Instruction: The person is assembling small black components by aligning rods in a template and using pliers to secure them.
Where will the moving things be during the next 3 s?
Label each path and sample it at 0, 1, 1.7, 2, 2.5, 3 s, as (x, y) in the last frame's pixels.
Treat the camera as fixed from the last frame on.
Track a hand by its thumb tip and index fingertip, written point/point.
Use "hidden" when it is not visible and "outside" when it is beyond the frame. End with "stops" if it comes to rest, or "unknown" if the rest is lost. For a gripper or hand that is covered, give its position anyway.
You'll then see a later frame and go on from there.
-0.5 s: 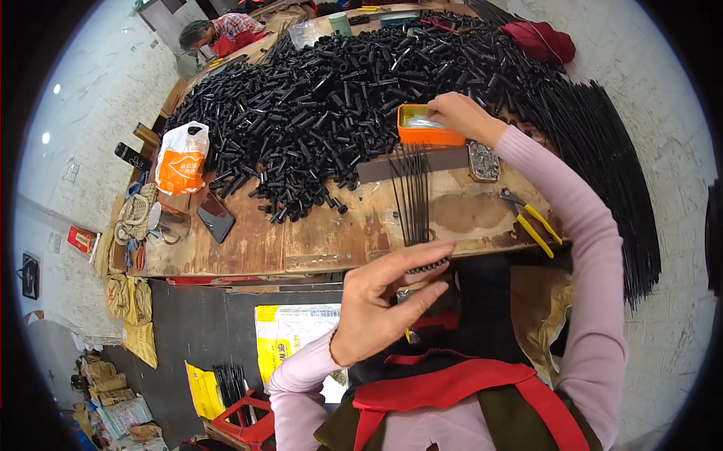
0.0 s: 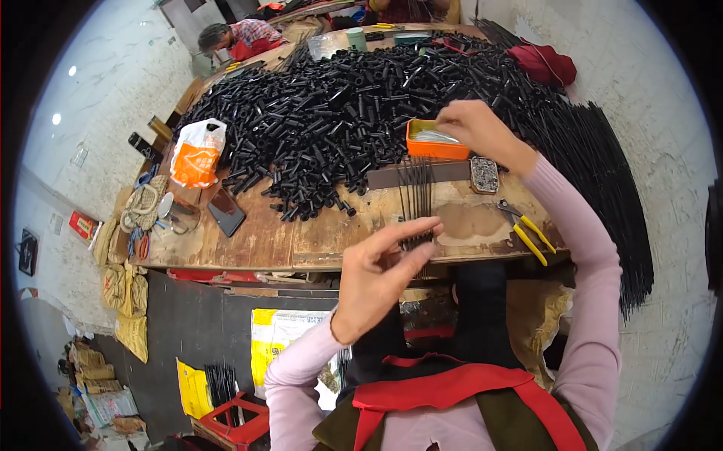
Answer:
bundle of thin black rods: (417, 212) (418, 240) stops
left hand: (429, 249)/(432, 219) (420, 221)/(426, 206) (425, 235)/(433, 217) (415, 228)/(424, 211) (423, 237)/(431, 217) (427, 234)/(435, 213)
right hand: (448, 132)/(442, 125) (480, 240)/(440, 209) (482, 238)/(465, 219) (494, 236)/(461, 212) (487, 242)/(469, 219) (487, 239)/(468, 222)

